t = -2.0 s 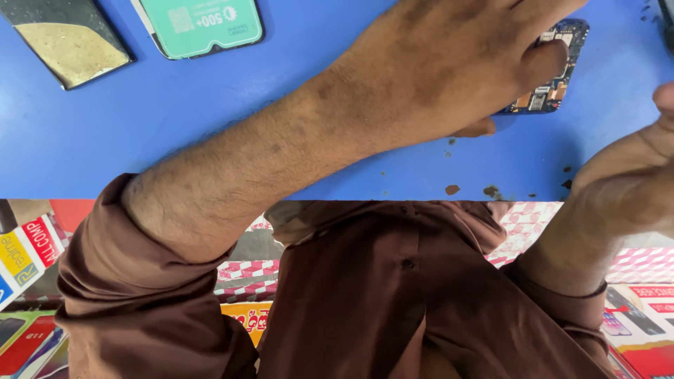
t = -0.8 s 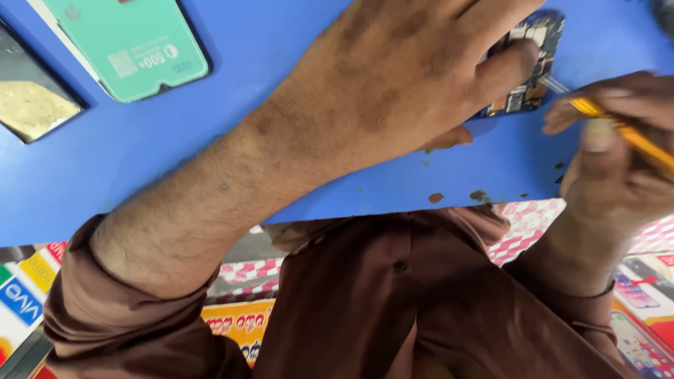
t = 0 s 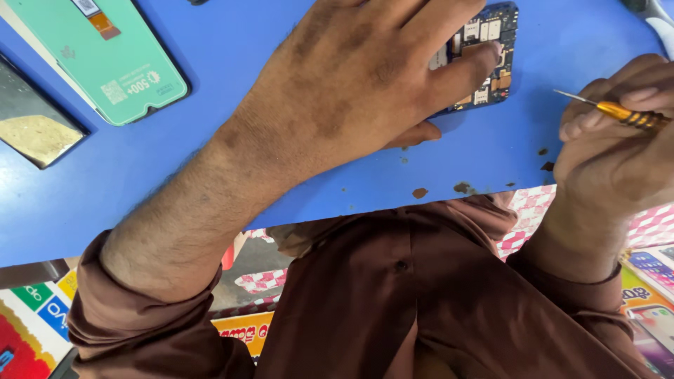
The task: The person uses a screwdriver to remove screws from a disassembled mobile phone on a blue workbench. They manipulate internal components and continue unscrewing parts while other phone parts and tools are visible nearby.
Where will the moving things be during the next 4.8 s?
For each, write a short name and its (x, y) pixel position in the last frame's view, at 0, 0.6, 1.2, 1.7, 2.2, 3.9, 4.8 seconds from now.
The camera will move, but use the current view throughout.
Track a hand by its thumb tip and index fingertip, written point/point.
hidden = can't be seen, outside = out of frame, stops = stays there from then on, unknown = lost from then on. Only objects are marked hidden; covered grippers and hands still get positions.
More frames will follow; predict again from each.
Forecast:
orange precision screwdriver: (628, 115) (650, 97) (643, 137) (635, 182) (591, 158) (673, 73) outside
white and grey toothbrush: (655, 19) (655, 19) (655, 19) (655, 19) (655, 19) (617, 24) outside
left hand: (417, 111)/(455, 53) (415, 78)/(420, 76) (436, 112)/(452, 87) (441, 130)/(467, 84) (451, 142)/(490, 98) unknown
right hand: (658, 111)/(626, 79) outside/(662, 63) outside (585, 139)/(564, 132) (548, 130)/(538, 129) (607, 76)/(639, 66) outside

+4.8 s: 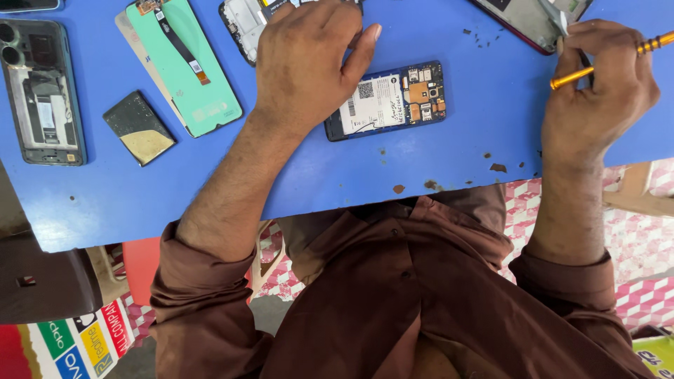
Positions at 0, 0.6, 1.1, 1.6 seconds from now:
orange precision screwdriver: (616, 58) (608, 55) (595, 83) hidden
left hand: (370, 30)/(347, 37) (384, 47)/(361, 45) (380, 48)/(355, 45) (378, 53)/(360, 34)
right hand: (574, 66)/(575, 60) (569, 58)/(568, 46) (590, 61)/(588, 48) (618, 158)/(569, 119)

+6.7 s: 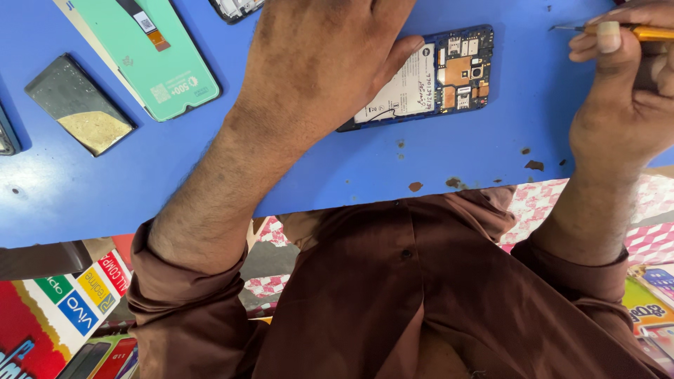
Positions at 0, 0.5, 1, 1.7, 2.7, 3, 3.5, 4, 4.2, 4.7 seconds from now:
orange precision screwdriver: (640, 34) (633, 45) (644, 26) (659, 41) (669, 36) (662, 40) (669, 40) (668, 36) (653, 36) outside
right hand: (609, 43)/(604, 32) (605, 52)/(603, 41) (605, 46)/(623, 19) (590, 48)/(629, 44) (600, 43)/(637, 38) (593, 46)/(634, 38) (597, 34)/(638, 32) (590, 27)/(621, 28) (592, 38)/(627, 27) (625, 43)/(671, 21)

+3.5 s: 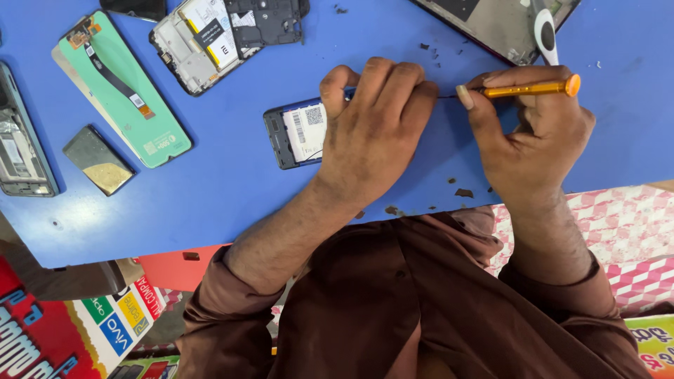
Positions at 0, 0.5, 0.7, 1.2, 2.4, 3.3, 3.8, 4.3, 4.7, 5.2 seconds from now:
orange precision screwdriver: (516, 91) (514, 87) (505, 88) (514, 89) (524, 102) (504, 115) (554, 101) (574, 83) (539, 78) (535, 75)
left hand: (417, 95)/(418, 95) (430, 105)/(428, 98) (423, 106)/(424, 98) (432, 85)/(428, 87) (420, 108)/(419, 104) (403, 124)/(404, 107) (354, 131)/(343, 121) (330, 145)/(310, 126) (342, 147)/(313, 116) (345, 158)/(308, 117)
right hand: (464, 88)/(492, 85) (455, 84)/(478, 83) (458, 92)/(483, 83) (472, 98)/(497, 81) (480, 122)/(501, 104) (465, 117)/(487, 103) (533, 96)/(544, 84) (542, 88)/(557, 77) (514, 86)/(525, 76) (515, 75)/(530, 66)

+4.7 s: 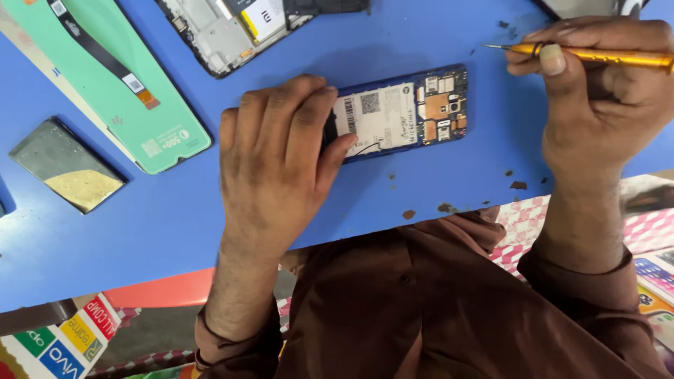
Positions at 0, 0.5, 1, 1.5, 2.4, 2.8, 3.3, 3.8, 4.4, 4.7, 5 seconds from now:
orange precision screwdriver: (590, 55) (580, 51) (583, 46) (583, 50) (590, 46) (584, 63) (575, 85) (566, 108) (587, 107) (590, 108) (587, 116)
left hand: (354, 137)/(322, 100) (356, 149)/(316, 101) (355, 147)/(319, 104) (353, 139)/(318, 103) (357, 139)/(324, 102) (387, 149)/(360, 116) (354, 193)/(308, 143) (340, 182)/(321, 144) (442, 67)/(433, 70) (457, 63)/(442, 71) (447, 96)/(442, 88)
right hand: (558, 64)/(571, 52) (556, 50)/(573, 40) (556, 49)/(568, 40) (551, 54)/(569, 45) (565, 55)/(580, 45) unknown

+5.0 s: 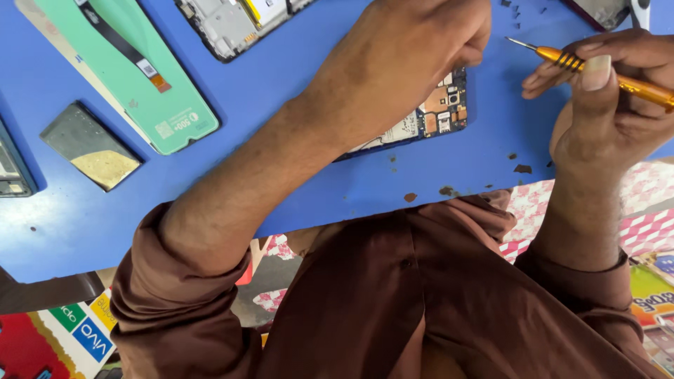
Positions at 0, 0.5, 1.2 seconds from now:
orange precision screwdriver: (605, 76) (568, 123) (556, 132)
left hand: (471, 49)/(468, 36) (480, 92)/(464, 65) (471, 80)/(452, 69)
right hand: (599, 65)/(595, 59) (553, 112)/(554, 102) (541, 132)/(537, 110)

